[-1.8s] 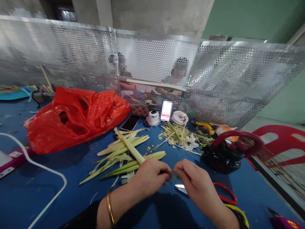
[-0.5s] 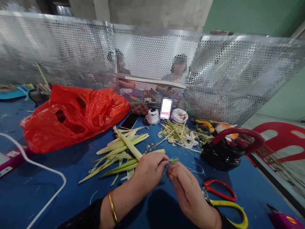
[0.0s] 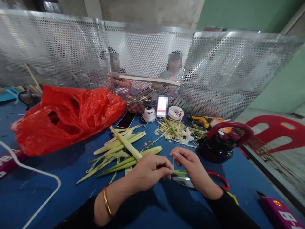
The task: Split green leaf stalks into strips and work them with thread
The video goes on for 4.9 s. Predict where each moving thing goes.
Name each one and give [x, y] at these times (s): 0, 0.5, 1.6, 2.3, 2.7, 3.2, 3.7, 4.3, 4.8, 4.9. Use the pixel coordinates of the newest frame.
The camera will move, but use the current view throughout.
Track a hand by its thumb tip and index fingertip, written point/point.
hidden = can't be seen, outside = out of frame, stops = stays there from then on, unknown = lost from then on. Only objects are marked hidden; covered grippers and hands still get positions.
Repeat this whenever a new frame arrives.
bunch of green leaf strips: [155, 170] [145, 162] [154, 168] [147, 166] [147, 167] [151, 183] [152, 187] [151, 189] [148, 191] [149, 192]
short white thread: [174, 163] [163, 159] [171, 164] hidden hidden [166, 160] [165, 160] [167, 159] stops
left hand: [169, 170]/[172, 176] [161, 153]/[164, 156] [171, 168]/[172, 172] [165, 158]/[167, 160] [163, 163]/[167, 165] [167, 156]/[165, 156] [167, 158]/[166, 158] [167, 160]/[165, 156] [170, 159]/[166, 162] [168, 157]/[164, 160]
right hand: [173, 152]/[175, 161] [167, 165]/[167, 175] [170, 155]/[172, 164] [169, 168]/[167, 176] [167, 171]/[166, 180] [170, 162]/[169, 163] [166, 162]/[165, 168] [169, 157]/[172, 167] [171, 155]/[171, 162] [170, 155]/[170, 160]

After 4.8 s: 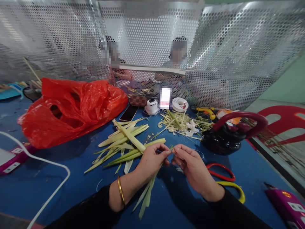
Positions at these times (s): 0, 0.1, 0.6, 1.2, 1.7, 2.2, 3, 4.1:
short white thread: [172, 150] [172, 150] [171, 151] [173, 155] [172, 154] [173, 154] [167, 155] [169, 154]
left hand: [173, 151]/[170, 153] [172, 149]/[168, 151] [171, 151]/[168, 153] [169, 158]/[172, 160] [169, 157]/[173, 159] [169, 155]/[174, 155] [166, 155]/[168, 157] [167, 154]/[169, 157]
right hand: [175, 147]/[175, 154] [174, 147]/[174, 151] [175, 151]/[174, 156] [173, 149]/[175, 156] [171, 148]/[176, 157] [171, 149]/[175, 156] [170, 155]/[168, 151] [172, 154]/[170, 158]

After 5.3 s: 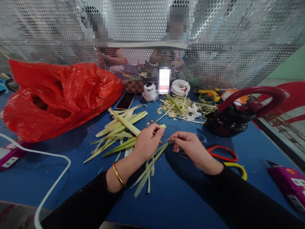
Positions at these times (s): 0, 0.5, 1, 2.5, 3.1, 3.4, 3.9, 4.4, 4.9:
bunch of green leaf strips: [150, 167] [150, 167] [151, 169] [152, 165] [151, 168] [151, 171] [153, 172] [154, 175] [158, 177]
short white thread: [167, 141] [171, 140] [168, 142] [163, 140] [165, 144] [164, 146] [166, 142] [165, 143] [166, 141]
left hand: [165, 132]/[164, 136] [169, 135]/[165, 135] [164, 141]/[165, 145] [158, 140]/[157, 144] [165, 130]/[162, 137] [165, 131]/[162, 138] [164, 132]/[162, 138] [166, 132]/[163, 139] [167, 133]/[163, 140]

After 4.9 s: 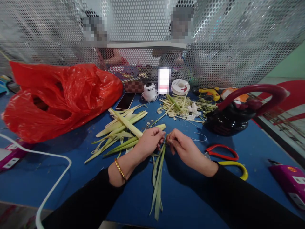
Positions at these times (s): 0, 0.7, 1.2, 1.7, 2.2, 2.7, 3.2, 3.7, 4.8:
bunch of green leaf strips: [159, 176] [158, 175] [158, 175] [159, 175] [159, 173] [160, 173] [160, 171] [158, 167] [150, 161]
short white thread: [166, 141] [168, 138] [171, 137] [170, 139] [171, 138] [170, 137] [169, 136] [173, 144] [169, 141]
left hand: [167, 132]/[163, 139] [168, 135]/[167, 140] [168, 142]/[170, 144] [172, 138]/[169, 140] [171, 135]/[166, 139] [170, 134]/[166, 138] [171, 137]/[167, 139] [171, 141]/[167, 140] [164, 137]/[169, 135]
right hand: [169, 139]/[171, 145] [168, 137]/[173, 143] [174, 132]/[174, 135] [169, 139]/[169, 139] [173, 134]/[174, 137] [173, 137]/[172, 140] [172, 138]/[173, 140] [176, 134]/[172, 132] [170, 139]/[165, 130]

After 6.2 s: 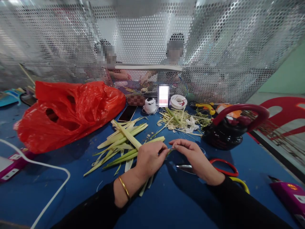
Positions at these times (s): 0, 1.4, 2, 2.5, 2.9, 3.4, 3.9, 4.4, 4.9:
bunch of green leaf strips: [152, 175] [151, 170] [151, 168] [153, 180] [155, 177] [160, 180] [150, 170] stops
short white thread: [171, 149] [170, 146] [168, 146] [168, 152] [168, 149] [172, 148] [169, 147] [165, 146] [164, 148]
left hand: [168, 150]/[167, 152] [165, 146]/[165, 150] [164, 142]/[164, 146] [166, 144]/[165, 149] [167, 146]/[165, 150] [176, 152]/[176, 154] [166, 142]/[167, 147] [164, 141]/[162, 145] [164, 141]/[160, 144]
right hand: [173, 145]/[174, 150] [176, 144]/[177, 150] [172, 146]/[176, 155] [171, 150]/[177, 159] [169, 151]/[169, 150] [172, 146]/[173, 149] [171, 147]/[174, 152] [190, 147]/[187, 141] [236, 181]/[212, 160]

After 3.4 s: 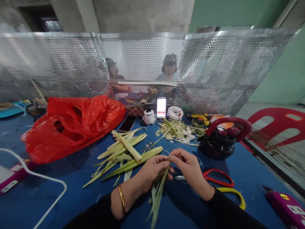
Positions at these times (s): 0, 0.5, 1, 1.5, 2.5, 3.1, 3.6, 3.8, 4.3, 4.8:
bunch of green leaf strips: [159, 191] [149, 181] [146, 179] [147, 179] [146, 174] [147, 174] [148, 173] [148, 171] [150, 174] [153, 185]
short white thread: [169, 158] [167, 157] [163, 156] [163, 158] [160, 154] [163, 155] hidden hidden hidden hidden
scissors with red and yellow handles: [206, 183] [206, 183] [206, 183] [206, 182] [179, 191] [180, 186] [179, 185] [179, 185] [191, 181] [196, 179]
left hand: [173, 161]/[173, 164] [164, 152]/[165, 157] [162, 151]/[160, 155] [162, 151]/[158, 154] [161, 152]/[157, 142] [163, 154]/[161, 148] [164, 155]/[159, 154] [164, 154]/[159, 154] [163, 152]/[159, 150] [165, 156]/[165, 152]
right hand: [170, 156]/[171, 159] [169, 157]/[171, 162] [185, 157]/[184, 151] [234, 192]/[209, 170] [187, 190]/[168, 190] [186, 180]/[170, 186] [183, 179]/[167, 184] [183, 179]/[166, 183] [197, 183]/[179, 177] [189, 194]/[191, 166]

